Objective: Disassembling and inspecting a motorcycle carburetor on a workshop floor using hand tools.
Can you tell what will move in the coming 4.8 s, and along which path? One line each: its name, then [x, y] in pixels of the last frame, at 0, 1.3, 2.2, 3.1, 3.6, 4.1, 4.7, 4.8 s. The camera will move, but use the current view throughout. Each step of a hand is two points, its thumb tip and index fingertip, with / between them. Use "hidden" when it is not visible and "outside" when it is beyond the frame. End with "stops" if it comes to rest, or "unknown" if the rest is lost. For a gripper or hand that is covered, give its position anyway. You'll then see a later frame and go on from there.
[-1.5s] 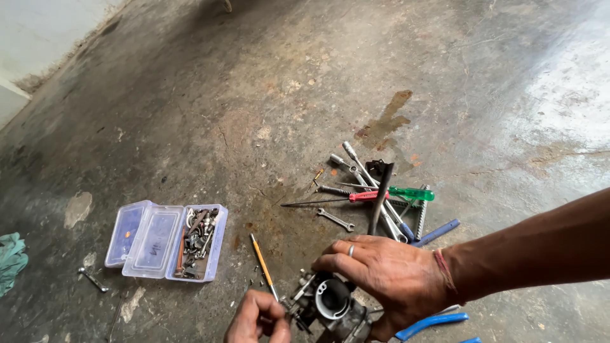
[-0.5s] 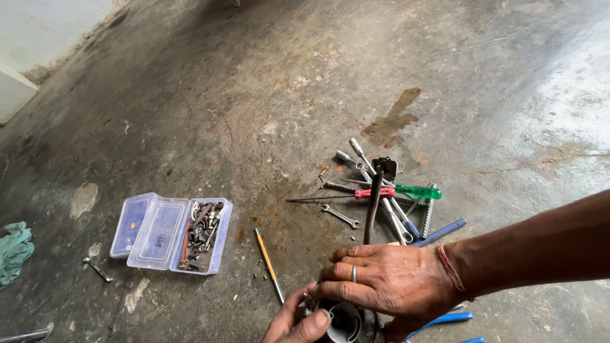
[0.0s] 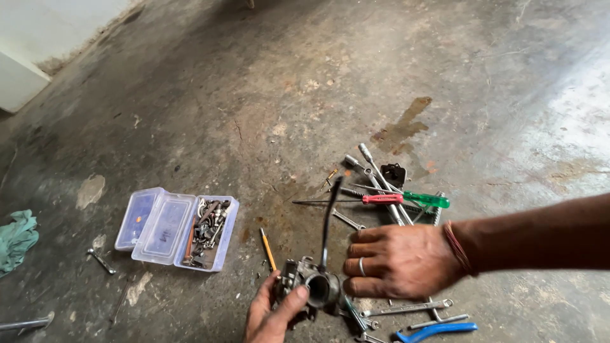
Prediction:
left hand: [299, 289]/[287, 273] [314, 310]/[273, 253] [308, 323]/[268, 260] [311, 325]/[270, 258] [318, 324]/[277, 256] [327, 325]/[280, 255] stops
right hand: [374, 295]/[357, 281] [320, 298]/[326, 277] [316, 301]/[326, 277] [316, 302]/[326, 273] [317, 305]/[322, 279] [317, 305]/[319, 283] stops

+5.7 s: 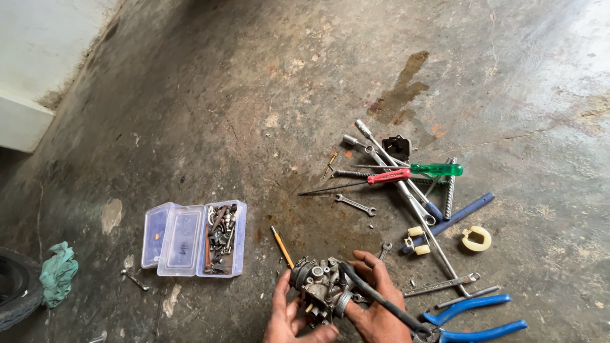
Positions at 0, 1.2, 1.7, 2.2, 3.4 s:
metal carburetor with black hose: [322, 289] [287, 309] [273, 303] [265, 305] [277, 302]
left hand: [326, 314]/[286, 271] [262, 290]/[286, 290] [245, 291]/[264, 291] [229, 281]/[261, 279] [244, 286]/[265, 281]
right hand: [335, 294]/[356, 252] [318, 306]/[326, 274] [291, 319]/[279, 317] [283, 323]/[263, 319] [290, 318]/[259, 315]

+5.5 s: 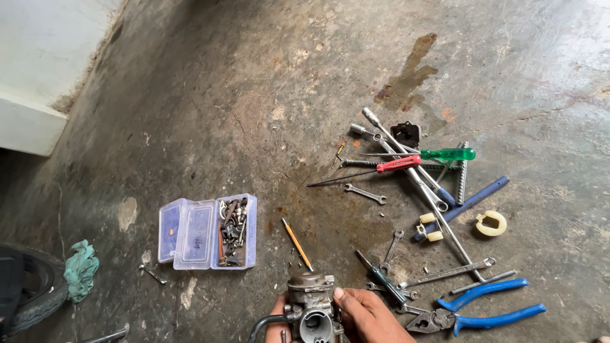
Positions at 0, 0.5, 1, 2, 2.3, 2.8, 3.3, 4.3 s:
metal carburetor with black hose: [312, 309] [313, 311] [307, 309] [316, 312] [310, 316] [320, 321] [315, 316] [314, 317]
right hand: [336, 295]/[337, 314] [335, 296]/[340, 312] [329, 322]/[320, 302] [342, 317]/[331, 297] [337, 319]/[326, 301] [336, 306]/[342, 326] [334, 317]/[322, 296] [335, 303]/[332, 312]

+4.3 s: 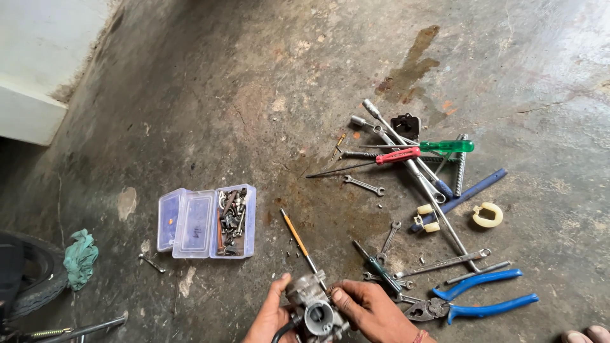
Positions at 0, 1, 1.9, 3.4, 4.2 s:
left hand: [288, 272]/[327, 294] [294, 281]/[318, 290] [287, 280]/[325, 297] [282, 295]/[297, 270] [289, 288]/[308, 296]
right hand: [334, 294]/[331, 303] [338, 298]/[341, 313] [336, 308]/[324, 300] [339, 314]/[323, 286] [345, 293]/[335, 283]

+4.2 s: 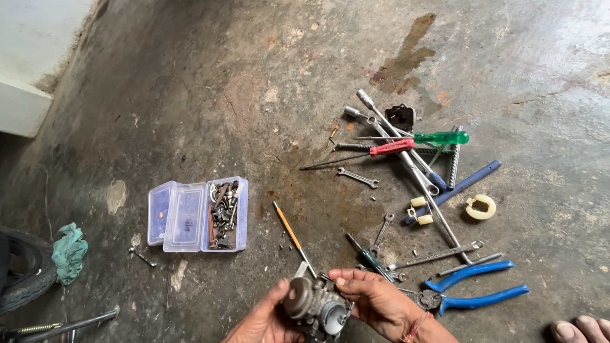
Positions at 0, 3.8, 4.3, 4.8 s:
metal carburetor with black hose: [315, 306] [268, 303] [271, 300] [277, 299]
right hand: [340, 285]/[330, 274] outside/[557, 328] stops

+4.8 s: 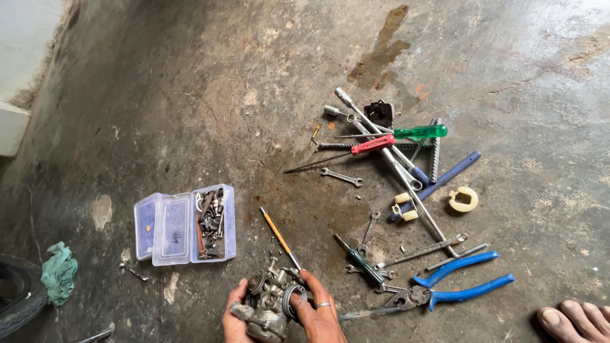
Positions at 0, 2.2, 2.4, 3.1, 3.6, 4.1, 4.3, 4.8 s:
metal carburetor with black hose: [272, 301] [292, 303] [294, 304] [299, 301] [297, 302] [298, 301] [300, 299] [299, 289]
right hand: [542, 325]/[547, 308] [546, 326]/[549, 309] [547, 325]/[549, 309] [546, 328]/[546, 309] [544, 332]/[546, 308] [292, 322]/[307, 294] [293, 324]/[307, 295] [320, 301]/[329, 289]

